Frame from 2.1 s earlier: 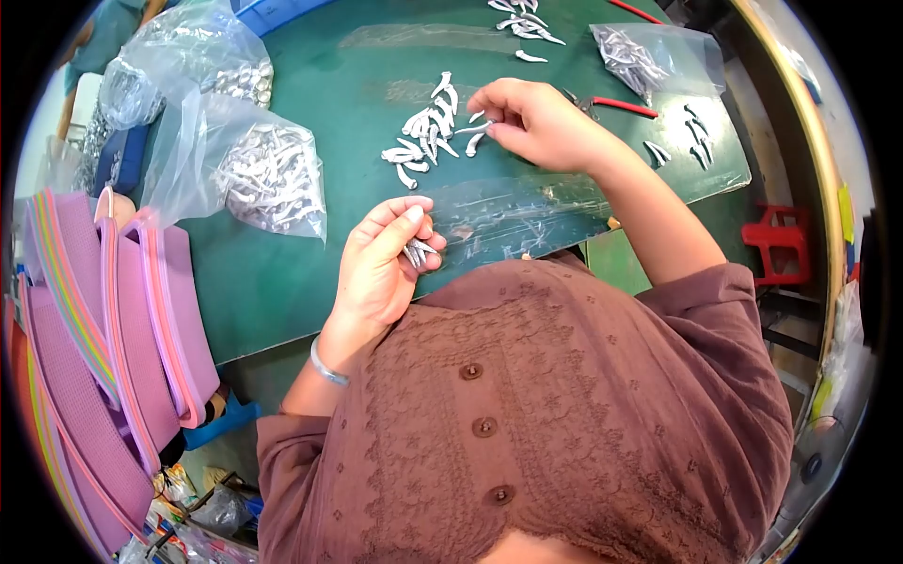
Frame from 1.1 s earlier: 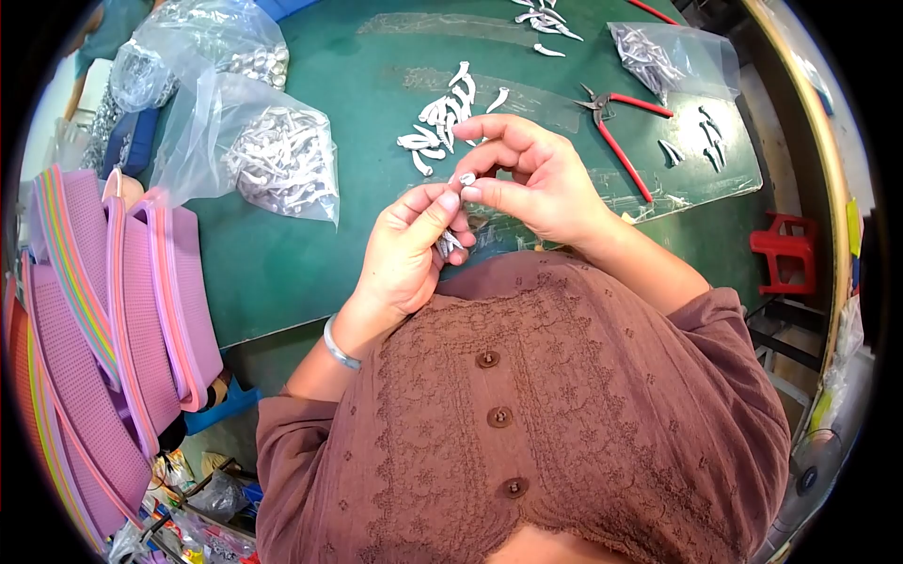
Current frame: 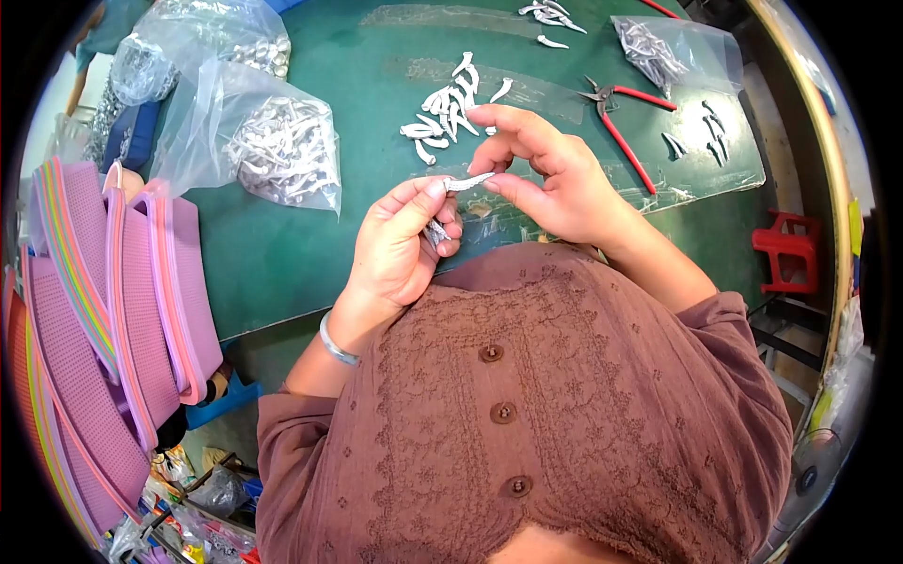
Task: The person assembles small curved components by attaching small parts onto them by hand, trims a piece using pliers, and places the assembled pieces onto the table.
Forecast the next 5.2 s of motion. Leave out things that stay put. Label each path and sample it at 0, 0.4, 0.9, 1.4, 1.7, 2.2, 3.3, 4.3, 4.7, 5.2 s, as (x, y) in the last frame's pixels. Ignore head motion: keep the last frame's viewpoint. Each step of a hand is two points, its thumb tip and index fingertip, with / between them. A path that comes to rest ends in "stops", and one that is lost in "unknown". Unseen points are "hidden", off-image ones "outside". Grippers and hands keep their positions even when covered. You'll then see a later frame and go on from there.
bunch of small curved silver pieces: (436, 234) (432, 232) (417, 211) (417, 224) (432, 226) (421, 227) (424, 221) (433, 217) stops
curved silver piece: (467, 182) (463, 183) (419, 201) hidden hidden hidden hidden hidden hidden hidden
curved silver piece: hidden hidden hidden (454, 128) (461, 161) (559, 70) hidden hidden hidden hidden
curved silver piece: (501, 90) (501, 90) (501, 90) (501, 90) (501, 90) (501, 90) (504, 87) (492, 115) (463, 162) (470, 170)
left hand: (430, 183)/(449, 184) (427, 183)/(444, 186) (391, 181)/(414, 187) (409, 177)/(430, 172) (430, 175)/(447, 168) (415, 177)/(437, 172) (422, 178)/(441, 176) (436, 172)/(453, 171) (437, 164)/(456, 169) (436, 175)/(451, 175)
right hand: (497, 183)/(473, 114) (496, 182)/(471, 114) (456, 136)/(471, 125) (476, 135)/(478, 137) (480, 163)/(478, 173) (575, 79)/(575, 82) (504, 89)/(515, 81) (498, 118)/(499, 122) (486, 169)/(488, 160) (496, 174)/(477, 135)

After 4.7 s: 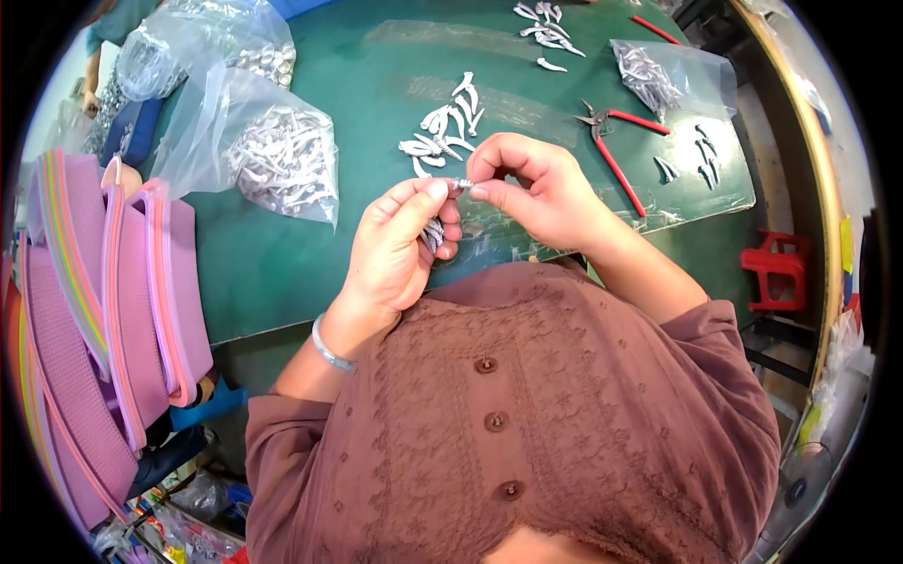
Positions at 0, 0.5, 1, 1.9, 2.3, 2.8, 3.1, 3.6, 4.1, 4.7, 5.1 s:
bunch of small curved silver pieces: (433, 234) (432, 240) (430, 239) (417, 228) (425, 233) (442, 234) (439, 239) (437, 241) (426, 235) (411, 234) (400, 232)
curved silver piece: (460, 185) (466, 192) (463, 193) (422, 211) hidden hidden hidden hidden hidden hidden hidden
curved silver piece: hidden hidden hidden (494, 146) (487, 149) (465, 184) (456, 191) (465, 190) (451, 194) (438, 195) (410, 211)
left hand: (435, 184)/(452, 189) (433, 194)/(447, 194) (431, 193)/(445, 194) (397, 197)/(412, 203) (416, 193)/(436, 191) (433, 186)/(458, 198) (435, 192)/(453, 198) (434, 195)/(448, 196) (419, 192)/(434, 192) unknown
right hand: (481, 190)/(483, 182) (490, 195)/(474, 157) (490, 198)/(479, 157) (513, 149)/(504, 137) (503, 149)/(500, 144) (490, 181)/(486, 172) (485, 195)/(479, 183) (488, 190)/(475, 153) (480, 203)/(466, 166) (466, 203)/(454, 163) (463, 172)/(452, 159)

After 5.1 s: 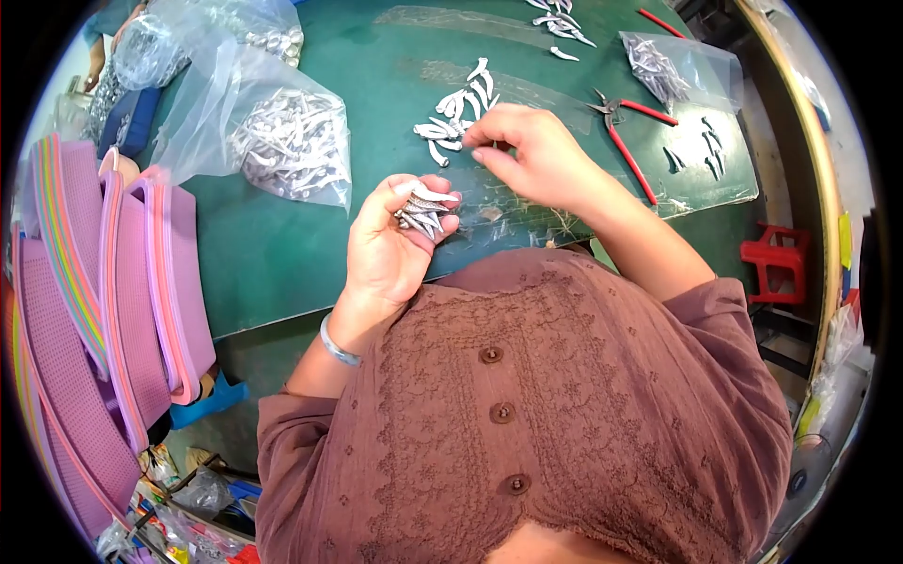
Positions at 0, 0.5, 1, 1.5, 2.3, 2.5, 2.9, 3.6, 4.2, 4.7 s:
bunch of small curved silver pieces: (422, 214) (416, 231) (431, 224) (433, 221) (425, 225) (433, 222) (444, 220) stops
curved silver piece: hidden (423, 131) (459, 161) (768, 71) hidden hidden hidden hidden hidden hidden
curved silver piece: hidden hidden hidden hidden (494, 111) (505, 117) (495, 138) (475, 165) (479, 171) (480, 174)
left hand: (402, 182)/(420, 182) (414, 187)/(424, 180) (431, 172)/(444, 170) (431, 174)/(448, 174) (425, 180)/(441, 180) (434, 177)/(450, 177) (449, 169)/(463, 171) (458, 172)/(471, 177) (447, 174)/(462, 172) (450, 177)/(464, 173)
right hand: (484, 155)/(474, 142) (436, 131)/(438, 128) (470, 163)/(461, 169) (777, 80)/(774, 74) (507, 114)/(502, 108) (515, 122)/(510, 118) (508, 142)/(499, 139) (489, 165)/(481, 161) (496, 175)/(480, 137) (509, 173)/(493, 133)

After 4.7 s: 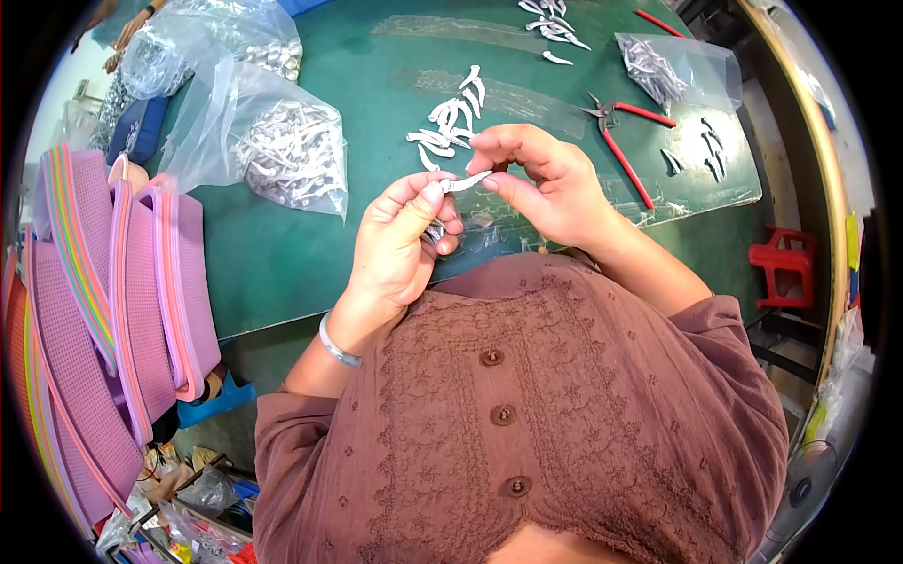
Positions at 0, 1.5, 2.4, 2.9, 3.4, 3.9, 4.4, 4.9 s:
bunch of small curved silver pieces: (433, 233) (435, 223) (435, 222) (428, 223) (407, 225) (413, 223) (423, 222) (430, 233)
curved silver piece: (466, 182) (464, 186) (462, 185) (466, 186) (478, 204) stops
curved silver piece: hidden hidden hidden hidden (454, 138) (452, 138) (452, 165) (450, 178)
left hand: (434, 186)/(449, 182) (431, 177)/(451, 173) (429, 175)/(450, 172) (427, 177)/(444, 171) (408, 180)/(425, 176) (413, 178)/(431, 175) (424, 174)/(440, 176) (436, 187)/(447, 179)
right hand: (494, 181)/(476, 142) (492, 197)/(480, 156) (488, 200)/(477, 158) (496, 190)/(483, 159) (475, 150)/(477, 142) (469, 142)/(474, 139) (478, 168)/(485, 163) (485, 191)/(474, 177)

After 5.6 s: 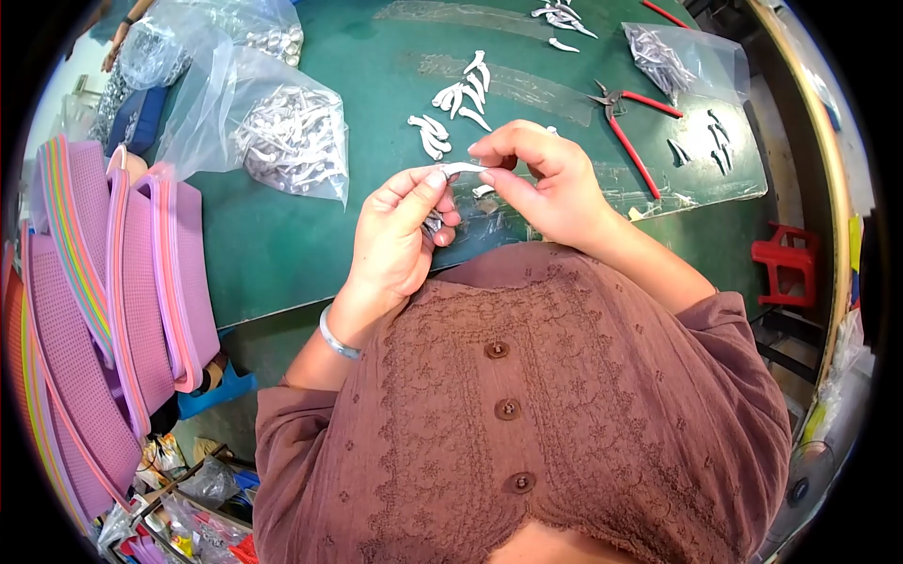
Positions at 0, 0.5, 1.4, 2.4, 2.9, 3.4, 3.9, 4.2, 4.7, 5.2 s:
curved silver piece: (460, 168) (467, 181) (463, 180) (459, 172) (460, 170) (719, 92) (685, 96) (688, 98) hidden hidden
left hand: (434, 175)/(451, 176) (438, 181)/(452, 170) (432, 182)/(449, 164) (438, 179)/(455, 159) (440, 175)/(454, 156) (443, 168)/(456, 159) (444, 172)/(456, 163) (443, 174)/(458, 163) (439, 174)/(450, 164) (421, 177)/(436, 167)
right hand: (492, 176)/(480, 157) (495, 183)/(482, 157) (495, 185)/(481, 150) (480, 185)/(466, 164) (483, 187)/(468, 165) (725, 118)/(721, 98) (693, 122)/(687, 99) (701, 123)/(696, 101) (713, 67)/(713, 48) (493, 72)/(496, 70)

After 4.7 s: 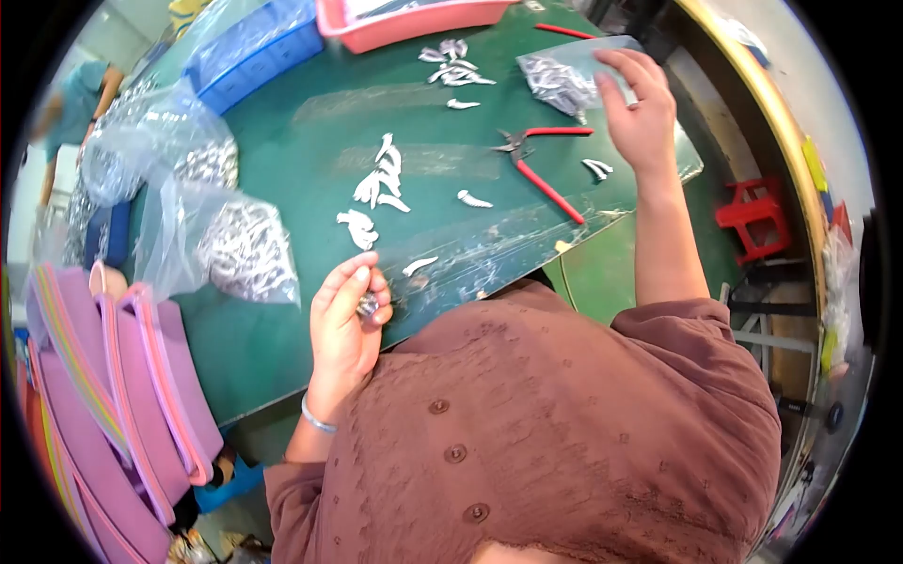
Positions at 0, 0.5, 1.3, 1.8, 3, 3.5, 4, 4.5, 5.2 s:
curved silver piece: hidden (384, 145) (375, 247) (369, 257) (373, 263) (358, 283) hidden hidden hidden
curved silver piece: (394, 202) (394, 202) (394, 202) (394, 202) (394, 202) (387, 202) (374, 234) (375, 251) (383, 265)
left hand: (363, 269)/(372, 257) (349, 275)/(360, 262) (357, 263)/(367, 250) (357, 262)/(364, 255) (353, 274)/(356, 255) (337, 272)/(349, 260) (355, 270)/(367, 258) stops
right hand: (596, 78)/(591, 59) (399, 153)/(403, 150) (382, 248)/(381, 249) (382, 260)/(379, 255) (408, 246)/(383, 222) (399, 201)/(405, 193) (390, 237)/(390, 229) (395, 252)/(396, 249) (399, 268)/(388, 256)

